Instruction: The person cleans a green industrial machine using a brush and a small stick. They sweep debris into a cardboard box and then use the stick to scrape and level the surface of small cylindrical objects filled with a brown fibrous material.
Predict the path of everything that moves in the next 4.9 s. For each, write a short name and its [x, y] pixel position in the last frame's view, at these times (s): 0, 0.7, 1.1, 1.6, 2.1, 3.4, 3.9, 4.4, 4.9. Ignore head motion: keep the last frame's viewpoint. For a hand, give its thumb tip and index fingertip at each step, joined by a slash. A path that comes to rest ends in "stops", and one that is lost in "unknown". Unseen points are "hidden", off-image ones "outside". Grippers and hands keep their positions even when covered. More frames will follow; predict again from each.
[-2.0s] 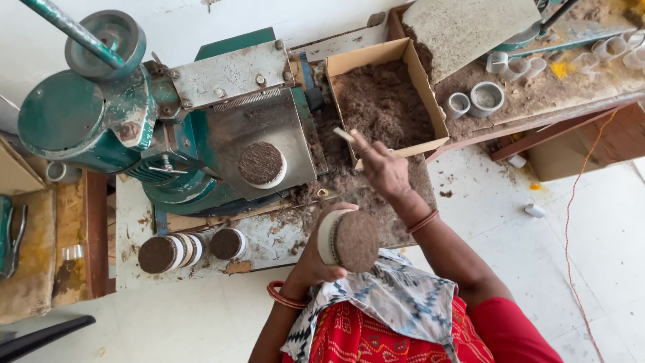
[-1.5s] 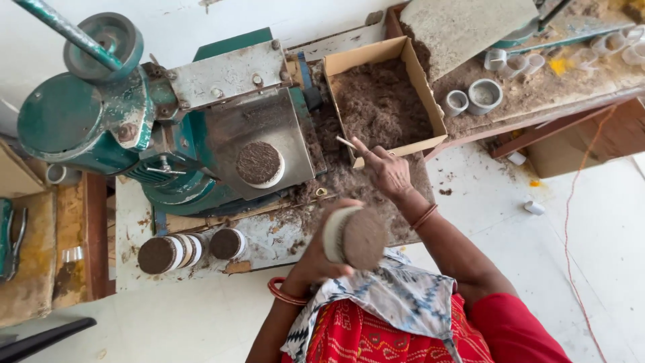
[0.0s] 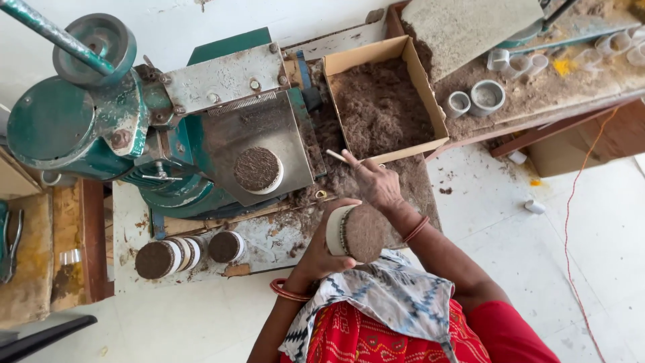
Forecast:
small hand brush: [340, 157] [354, 181] [343, 159] [338, 161] [331, 165] [392, 150] [438, 151] [393, 170] [340, 195]
white-wrapped brown fibre cylinder: [356, 233] [317, 204] [351, 224] [357, 232] [353, 230] [300, 209] [252, 159] stops
white-wrapped brown fibre cylinder: [227, 247] [227, 247] [227, 247] [227, 247] [227, 247] [227, 247] [227, 247] [246, 221] [324, 200]
left hand: [345, 252]/[335, 196] [327, 227]/[308, 183] [345, 243]/[329, 192] [348, 251]/[335, 196] [347, 249]/[334, 196] [332, 235]/[282, 189] [271, 201]/[211, 194] [272, 224]/[234, 219] [326, 214]/[309, 182]
right hand: [355, 182]/[344, 161] [362, 186]/[359, 164] [353, 189]/[351, 161] [355, 186]/[346, 164] [350, 188]/[339, 166] [389, 167]/[397, 146] [422, 172]/[433, 150] [394, 191]/[388, 180] [359, 209]/[347, 186]

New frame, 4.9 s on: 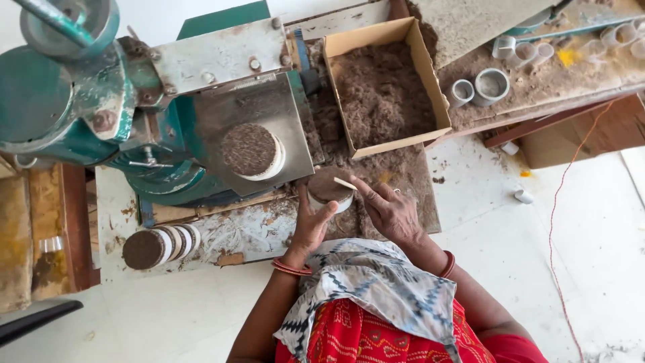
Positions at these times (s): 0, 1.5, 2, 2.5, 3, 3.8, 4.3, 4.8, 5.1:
small hand brush: [347, 185] [382, 152] [375, 138] [345, 175] [359, 205] [340, 154] [343, 147] [343, 164] [355, 205]
white-wrapped brown fibre cylinder: [331, 190] [360, 196] [378, 214] [344, 191] [339, 188] [352, 206] [360, 212] [353, 203] [337, 189]
left hand: [331, 204]/[314, 169] [363, 220]/[346, 173] [370, 236]/[357, 181] [348, 207]/[336, 170] [349, 213]/[328, 168] [361, 238]/[349, 182] [363, 241]/[354, 187] [358, 231]/[346, 182] [337, 210]/[327, 168]
right hand: [365, 199]/[355, 175] [392, 172]/[391, 149] [379, 163]/[378, 142] [360, 188]/[352, 163] [376, 198]/[375, 182] [360, 167]/[357, 147] [367, 168]/[360, 150] [366, 176]/[355, 155] [371, 201]/[365, 185]

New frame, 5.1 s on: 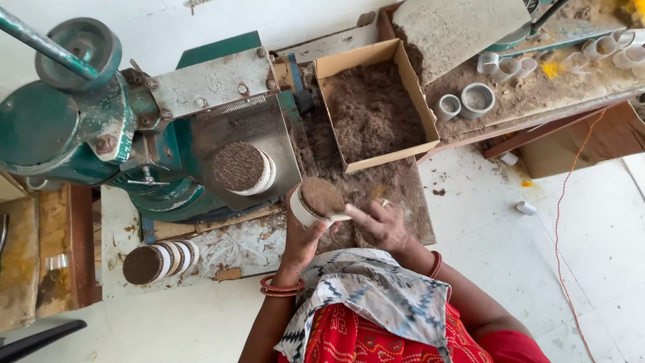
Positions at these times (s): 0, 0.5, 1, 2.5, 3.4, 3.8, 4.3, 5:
small hand brush: [342, 217] [356, 165] [406, 174] [353, 209] [363, 203] [365, 165] [364, 169] [352, 212]
white-wrapped brown fibre cylinder: [317, 202] [294, 198] [232, 160] stops
white-wrapped brown fibre cylinder: [146, 264] [146, 264] [146, 264] [339, 199] [337, 200] [350, 217] [342, 211] [329, 201]
left hand: [320, 222]/[312, 183] [321, 226]/[273, 179] [231, 203]/[164, 208] [350, 214]/[331, 182] [347, 224]/[328, 184] [353, 241]/[338, 193] [347, 235]/[334, 189] [332, 221]/[316, 182]
right hand: [358, 212]/[349, 196] [364, 181]/[363, 159] [400, 193]/[406, 172] [367, 216]/[357, 195] [370, 209]/[369, 192] [372, 189]/[371, 164] [373, 185]/[372, 164] [363, 208]/[354, 196]

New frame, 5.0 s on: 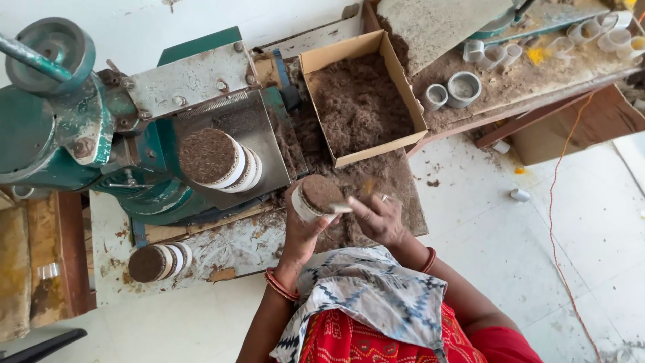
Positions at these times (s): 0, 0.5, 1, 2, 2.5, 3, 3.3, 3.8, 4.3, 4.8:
small hand brush: [343, 209] [343, 211] [346, 162] [322, 193] [323, 219] [332, 205] [315, 200] [320, 214] [361, 157] [392, 169]
white-wrapped brown fibre cylinder: [317, 199] [311, 200] [331, 221] [320, 210] [303, 206] [291, 209] [304, 210] [303, 210] [205, 201] [197, 150]
left hand: [322, 219]/[306, 179] [317, 220]/[300, 178] [331, 238]/[318, 191] [319, 226]/[314, 186] [311, 228]/[309, 192] [301, 228]/[288, 185] [310, 226]/[299, 188] [313, 229]/[303, 187] [277, 206]/[199, 171] [267, 166]/[174, 152]
right hand: [355, 205]/[344, 192] [351, 205]/[345, 193] [358, 181]/[353, 157] [339, 205]/[325, 184] [346, 209]/[334, 199] [347, 195]/[336, 180] [330, 205]/[315, 190] [340, 208]/[326, 196] [366, 180]/[368, 155] [386, 191]/[393, 170]

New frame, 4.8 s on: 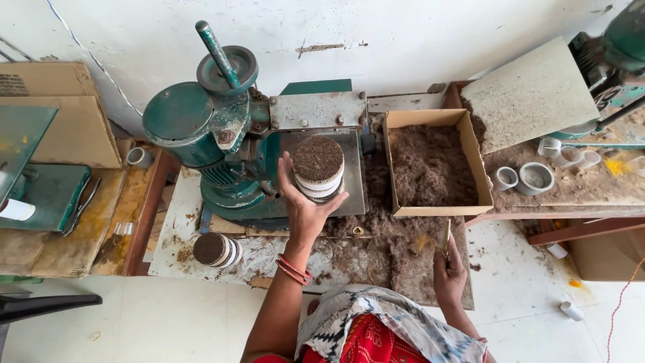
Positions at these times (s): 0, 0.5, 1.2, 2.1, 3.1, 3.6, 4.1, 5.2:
small hand brush: [448, 233] [457, 247] [400, 241] [394, 245] [392, 240] [394, 239] [397, 239] [391, 234]
white-wrapped brown fibre cylinder: [317, 163] [304, 142] stops
white-wrapped brown fibre cylinder: [212, 249] [212, 249] [277, 240] [388, 241] [387, 235] stops
left hand: [345, 195]/[282, 164] [309, 210]/[255, 191] [298, 256]/[267, 231] [398, 265]/[384, 226] [391, 257]/[381, 219] [389, 250]/[381, 216] [392, 253]/[382, 216] [389, 260]/[383, 220]
right hand: [437, 252]/[449, 234] [444, 261]/[455, 243] [404, 260]/[406, 239] [409, 253]/[404, 229] [403, 241]/[399, 225] [404, 239]/[400, 222] [407, 244]/[406, 227] [402, 233]/[398, 215]

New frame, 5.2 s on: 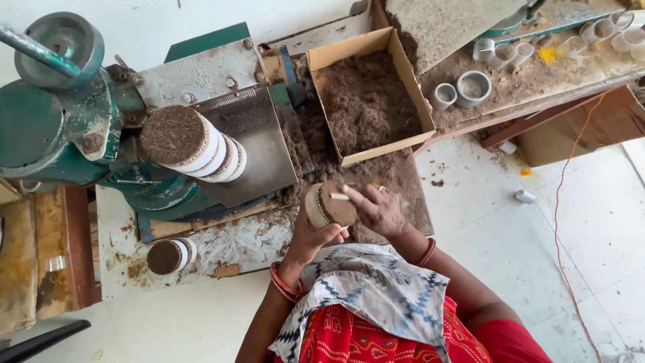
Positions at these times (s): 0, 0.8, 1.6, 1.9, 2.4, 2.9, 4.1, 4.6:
small hand brush: [342, 197] [351, 184] [367, 176] [367, 184] [366, 185] [391, 178] [407, 179] [400, 180]
white-wrapped brown fibre cylinder: [198, 148] [198, 148] [198, 148] [198, 148] [198, 148] [201, 149] [285, 164] [286, 162]
white-wrapped brown fibre cylinder: [178, 138] [178, 138] [178, 138] [178, 138] [178, 138] [186, 136] [284, 154] [284, 151]
white-wrapped brown fibre cylinder: [331, 206] [306, 204] [296, 198] [294, 195] [281, 182] [263, 191] stops
left hand: [340, 231]/[328, 186] [320, 229]/[301, 182] [316, 217]/[279, 179] [327, 215]/[280, 173] [316, 189]/[265, 162] [251, 159]/[163, 150] [307, 173]/[248, 150] [240, 157]/[168, 143]
right hand: [353, 192]/[344, 175] [357, 191]/[354, 172] [370, 190]/[369, 167] [368, 199]/[369, 175] [366, 204]/[366, 179] [386, 198]/[388, 174] [401, 199]/[403, 175] [396, 200]/[396, 176]

